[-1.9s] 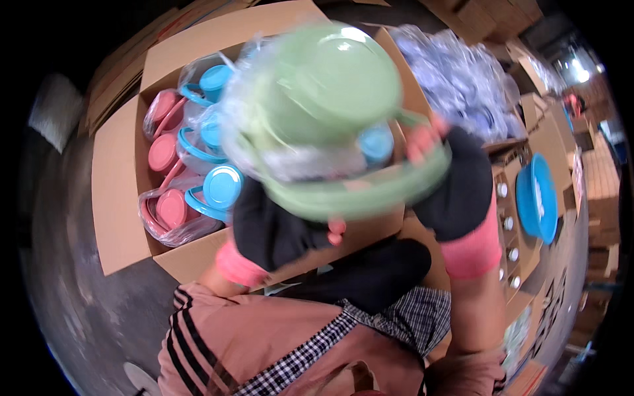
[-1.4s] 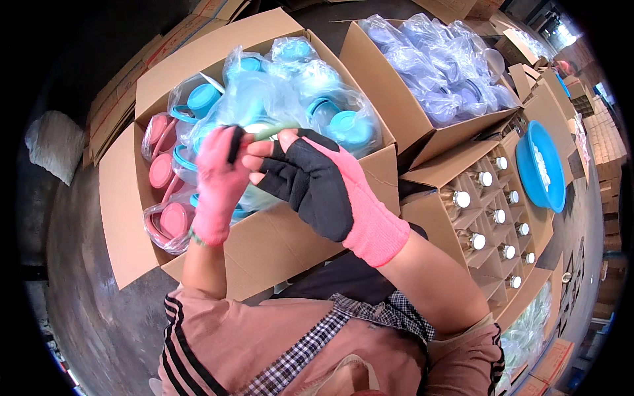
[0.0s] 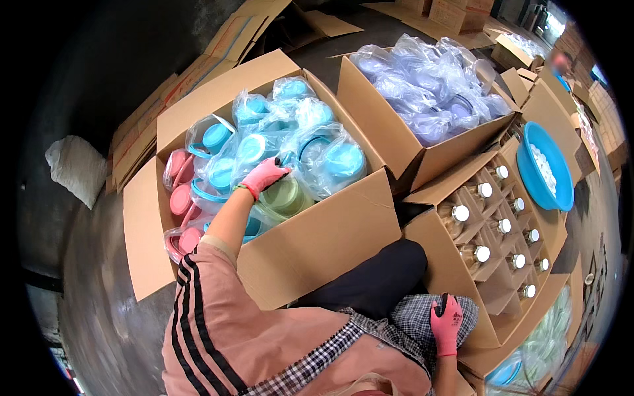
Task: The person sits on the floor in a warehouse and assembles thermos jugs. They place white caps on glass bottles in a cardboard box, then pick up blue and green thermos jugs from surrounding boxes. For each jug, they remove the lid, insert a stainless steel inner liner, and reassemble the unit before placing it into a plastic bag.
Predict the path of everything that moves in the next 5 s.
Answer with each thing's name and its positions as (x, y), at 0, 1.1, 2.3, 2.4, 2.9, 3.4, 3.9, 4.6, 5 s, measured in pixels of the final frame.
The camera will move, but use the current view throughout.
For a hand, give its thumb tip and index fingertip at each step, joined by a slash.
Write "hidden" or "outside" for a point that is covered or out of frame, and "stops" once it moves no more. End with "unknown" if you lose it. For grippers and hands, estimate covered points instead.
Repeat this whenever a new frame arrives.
light blue thermos jug: (254, 151) (482, 309) (428, 310) (420, 278) (417, 302) (437, 316) (465, 352) (460, 364) (442, 351)
clear plastic bag: (256, 147) (479, 343) (445, 353) (431, 330) (422, 350) (424, 291) (417, 322) (411, 328) (412, 333)
left hand: (291, 171)/(283, 165) (567, 348)/(571, 304) (452, 231)/(456, 232) (457, 211)/(457, 209) (470, 244)/(470, 241) (478, 292)/(479, 290) (477, 305)/(477, 296) (467, 312)/(475, 299) (466, 309)/(475, 296)
right hand: (435, 303)/(443, 297) (487, 319)/(495, 306) (458, 329)/(457, 317) (457, 321)/(454, 308) (457, 326)/(453, 313) (529, 390)/(551, 365) (516, 377)/(519, 370) outside outside

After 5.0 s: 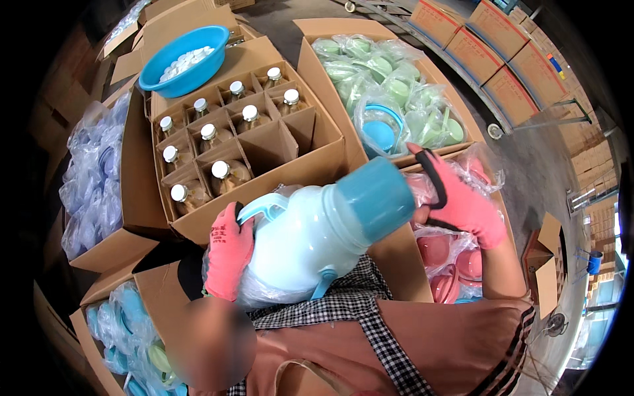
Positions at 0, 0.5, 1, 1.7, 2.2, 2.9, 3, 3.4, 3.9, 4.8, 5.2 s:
light blue thermos jug: (305, 238) (297, 249) (293, 241) (298, 215) (197, 184) (248, 249) (246, 239) (241, 250) (238, 241) stops
blue ring lid with black center: hidden hidden hidden (186, 247) (138, 115) (212, 196) (215, 189) (205, 199) (164, 179) (151, 211) (125, 240)
shiny steel inner liner: (227, 176) (227, 176) (227, 176) (227, 176) hidden hidden hidden hidden hidden (213, 161) (190, 87)
clear plastic bag: (260, 289) (259, 296) (256, 297) (244, 226) (229, 275) (263, 292) stops
left hand: (247, 219)/(236, 206) (247, 225)/(233, 209) (241, 231)/(225, 214) (204, 266)/(202, 255) (276, 315)/(281, 304) (204, 220)/(190, 191) (246, 240)/(221, 202) (174, 235)/(153, 213) (150, 204)/(153, 192) (161, 227)/(160, 213) (136, 224)/(141, 205)
right hand: (409, 228)/(407, 176) (377, 242)/(367, 158) (381, 169)/(384, 123) (335, 195)/(301, 167) (251, 242)/(252, 201) (240, 155)/(235, 149) (242, 134)/(234, 143) (231, 150)/(229, 150) (217, 110)/(214, 121) (218, 158)/(219, 137) (285, 27)/(285, 31)

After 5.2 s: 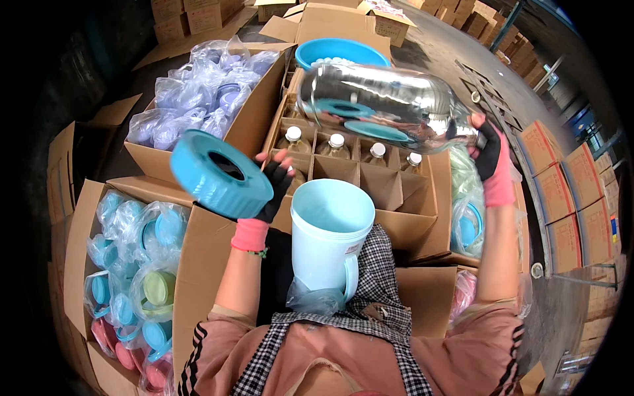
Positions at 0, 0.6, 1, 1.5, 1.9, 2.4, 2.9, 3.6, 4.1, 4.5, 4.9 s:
light blue thermos jug: (330, 245) (330, 245) (323, 248) (329, 246) (330, 246) (335, 250) (332, 257) (334, 253) (315, 253) (325, 251) (328, 256)
blue ring lid with black center: (222, 173) (210, 174) (240, 218) (247, 208) (328, 177) (331, 203) (330, 205) (329, 205) (315, 203) (314, 201) (321, 205)
shiny steel inner liner: (381, 104) (312, 134) (322, 182) (327, 209) (330, 214) hidden hidden hidden hidden hidden hidden
left hand: (244, 169)/(262, 157) (245, 156)/(262, 149) (259, 195)/(281, 188) (265, 178)/(284, 165) (294, 189)/(289, 144) (314, 232)/(305, 183) (307, 248)/(311, 209) (328, 230)/(311, 201) (270, 175)/(276, 171) (282, 188)/(281, 174) (289, 197)/(286, 181)
right hand: (472, 116)/(467, 117) (357, 165)/(349, 153) (344, 206)/(349, 164) (340, 208)/(328, 191) (372, 149)/(352, 149) (369, 196)/(356, 181) (361, 245)/(363, 212) (368, 176)/(346, 173) (365, 204)/(356, 190) (364, 178)/(353, 178) (365, 172)/(356, 174)

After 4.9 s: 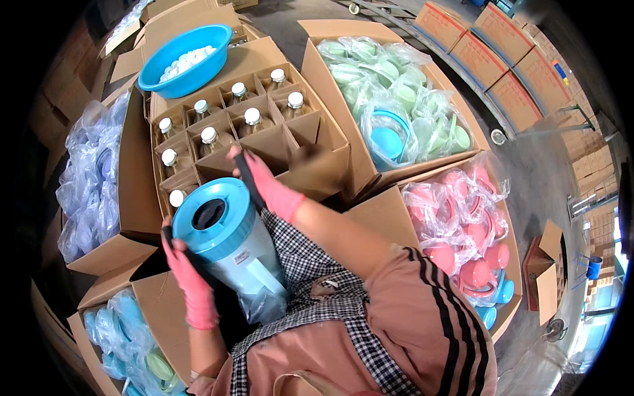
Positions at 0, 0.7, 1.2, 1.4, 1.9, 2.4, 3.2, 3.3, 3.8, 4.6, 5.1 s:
light blue thermos jug: (246, 259) (233, 280) (223, 279) (237, 268) (257, 222) (237, 269) (220, 298) (220, 298) (220, 298) (220, 298) (225, 251)
blue ring lid with black center: (212, 216) (236, 230) (231, 222) (239, 214) (281, 143) (219, 206) (173, 235) (173, 235) (173, 235) (173, 235) (208, 207)
clear plastic bag: (265, 306) (265, 306) (265, 306) (265, 306) (238, 277) (97, 281) (58, 206) (106, 182) (148, 168) (161, 192) (205, 181)
left hand: (172, 236)/(167, 219) (178, 239)/(202, 210) (177, 227)/(198, 210) (182, 221)/(205, 208) (232, 303)/(227, 297) (104, 338)/(92, 331) (111, 334)/(79, 254) (97, 233)/(97, 217) (102, 200)/(101, 190) (180, 297)/(176, 275) (212, 248)/(214, 233)
right hand: (233, 156)/(228, 162) (230, 238)/(233, 225) (259, 237)/(264, 238) (268, 289)/(277, 288) (288, 247)/(292, 263) (264, 302)/(271, 301) (145, 237)/(119, 236) (148, 261)/(121, 232) (241, 170)/(223, 153) (312, 240)/(293, 227) (271, 302)/(273, 287)

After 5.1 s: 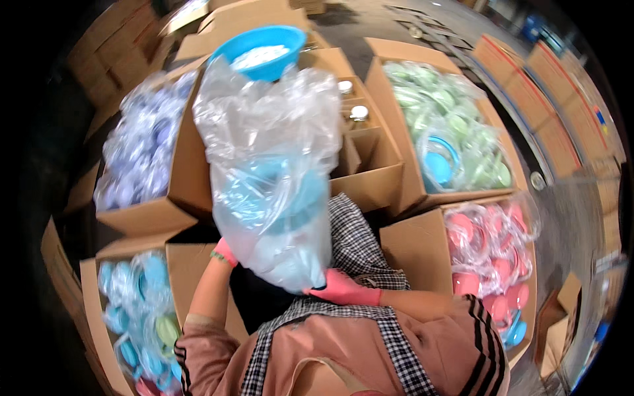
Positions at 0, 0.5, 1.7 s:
light blue thermos jug: (282, 233) (319, 183) (420, 220)
blue ring lid with black center: (277, 190) (288, 101) hidden
clear plastic bag: (272, 168) (283, 157) (408, 165)
left hand: (262, 231)/(267, 218) (216, 218)/(240, 208) (374, 290)/(375, 234)
right hand: (307, 292)/(311, 279) (329, 234)/(332, 214) (400, 245)/(400, 228)

